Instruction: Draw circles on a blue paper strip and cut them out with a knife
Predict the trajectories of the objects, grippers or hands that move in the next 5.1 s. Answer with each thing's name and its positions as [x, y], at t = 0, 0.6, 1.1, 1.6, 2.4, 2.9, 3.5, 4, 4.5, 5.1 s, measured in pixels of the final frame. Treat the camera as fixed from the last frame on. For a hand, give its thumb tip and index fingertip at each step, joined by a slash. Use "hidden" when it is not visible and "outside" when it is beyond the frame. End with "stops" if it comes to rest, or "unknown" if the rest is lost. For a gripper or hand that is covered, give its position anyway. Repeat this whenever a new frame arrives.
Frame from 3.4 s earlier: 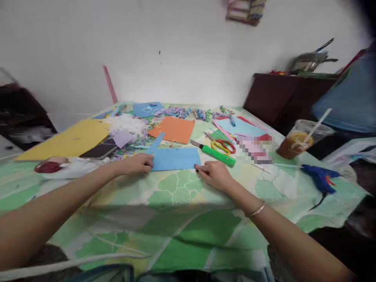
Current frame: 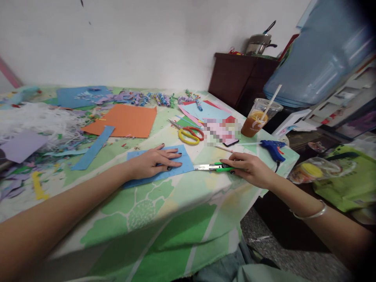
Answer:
green utility knife: [217, 167] [217, 167] [216, 167] [211, 168] [204, 170] [196, 170] [194, 163] [191, 167] [207, 159] [210, 150]
left hand: [171, 173]/[179, 165] [172, 174]/[179, 165] [172, 174]/[179, 165] [173, 174]/[180, 165] [173, 174]/[180, 165] [173, 170]/[179, 161] [150, 169]/[165, 164] [150, 168]/[166, 164] [149, 168]/[164, 158] [154, 175]/[165, 150]
right hand: [232, 168]/[218, 162] [233, 167]/[219, 161] [230, 167]/[217, 161] [226, 168]/[211, 163] [218, 169]/[204, 165] [209, 169]/[196, 164] [205, 162]/[193, 157] [201, 164]/[188, 160] [214, 160]/[203, 153] [214, 153]/[208, 145]

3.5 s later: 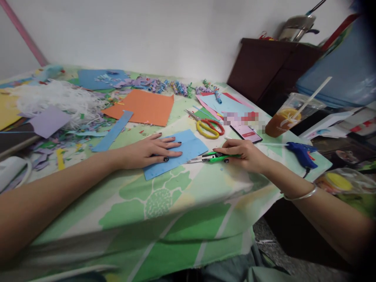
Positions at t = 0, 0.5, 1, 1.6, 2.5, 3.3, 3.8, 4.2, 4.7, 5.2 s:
green utility knife: [212, 158] [210, 162] [227, 156] [230, 146] [206, 162] [199, 165] [196, 166] [191, 167] [190, 167] [185, 180]
left hand: [168, 159]/[182, 155] [168, 158]/[183, 156] [168, 158]/[182, 149] [172, 166]/[184, 141] [159, 163]/[177, 154] [160, 164]/[178, 154] [161, 163]/[178, 155] [162, 164]/[179, 154] [160, 163]/[178, 154] [158, 161]/[177, 150]
right hand: [225, 158]/[212, 152] [221, 161]/[207, 155] [235, 157]/[224, 149] [235, 150]/[228, 140] [221, 162]/[208, 155] [211, 165]/[198, 158] [208, 166]/[194, 159] [203, 167]/[188, 161] [204, 166]/[190, 161] [208, 179]/[190, 170]

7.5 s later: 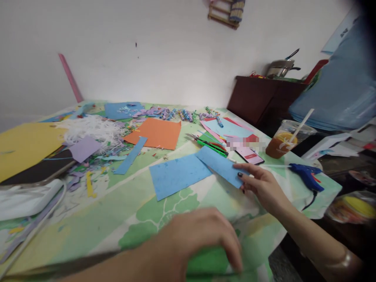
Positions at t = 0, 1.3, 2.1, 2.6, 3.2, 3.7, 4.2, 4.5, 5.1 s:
wide blue paper strip: [222, 166] [208, 185] stops
narrow blue paper strip: [130, 155] [140, 147] [135, 135] [131, 125] hidden hidden hidden hidden hidden
left hand: [213, 236]/[218, 227] [129, 158]/[122, 155] unknown
right hand: [237, 175]/[233, 167] [221, 213]/[213, 197] [224, 208]/[213, 195] [226, 207]/[214, 196] [229, 207]/[217, 199] [226, 207]/[219, 198] [230, 213]/[216, 204] stops

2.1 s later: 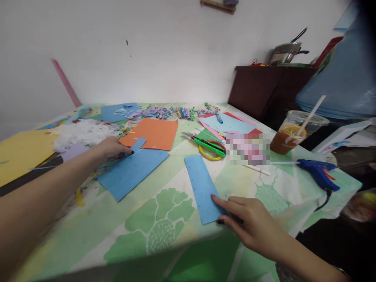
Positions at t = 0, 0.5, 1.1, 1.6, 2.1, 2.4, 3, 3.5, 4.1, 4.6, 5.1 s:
narrow blue paper strip: [123, 138] [115, 129] hidden hidden hidden hidden hidden hidden hidden hidden hidden
right hand: [221, 214]/[210, 198] [223, 213]/[211, 199] [226, 212]/[214, 203] [223, 213]/[215, 203] [227, 220]/[211, 210] [228, 221]/[212, 211] [228, 220]/[211, 212] [231, 218]/[213, 213] [231, 220]/[213, 215] [234, 209]/[219, 203] [231, 159]/[230, 161]

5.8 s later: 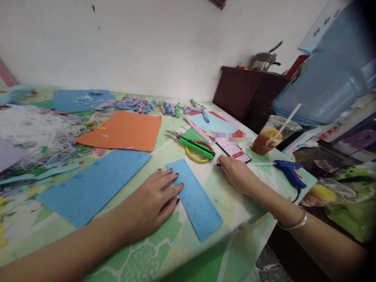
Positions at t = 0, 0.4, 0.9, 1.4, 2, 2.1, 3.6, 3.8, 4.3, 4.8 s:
pale pink pencil: hidden [240, 170] [258, 172] [224, 152] [198, 145] [199, 144] [197, 150] stops
right hand: [221, 164]/[217, 165] [236, 163]/[222, 143] [236, 163]/[237, 162] [219, 142]/[213, 133] [181, 146]/[184, 151] [182, 146]/[185, 149] [179, 152]/[191, 156] stops

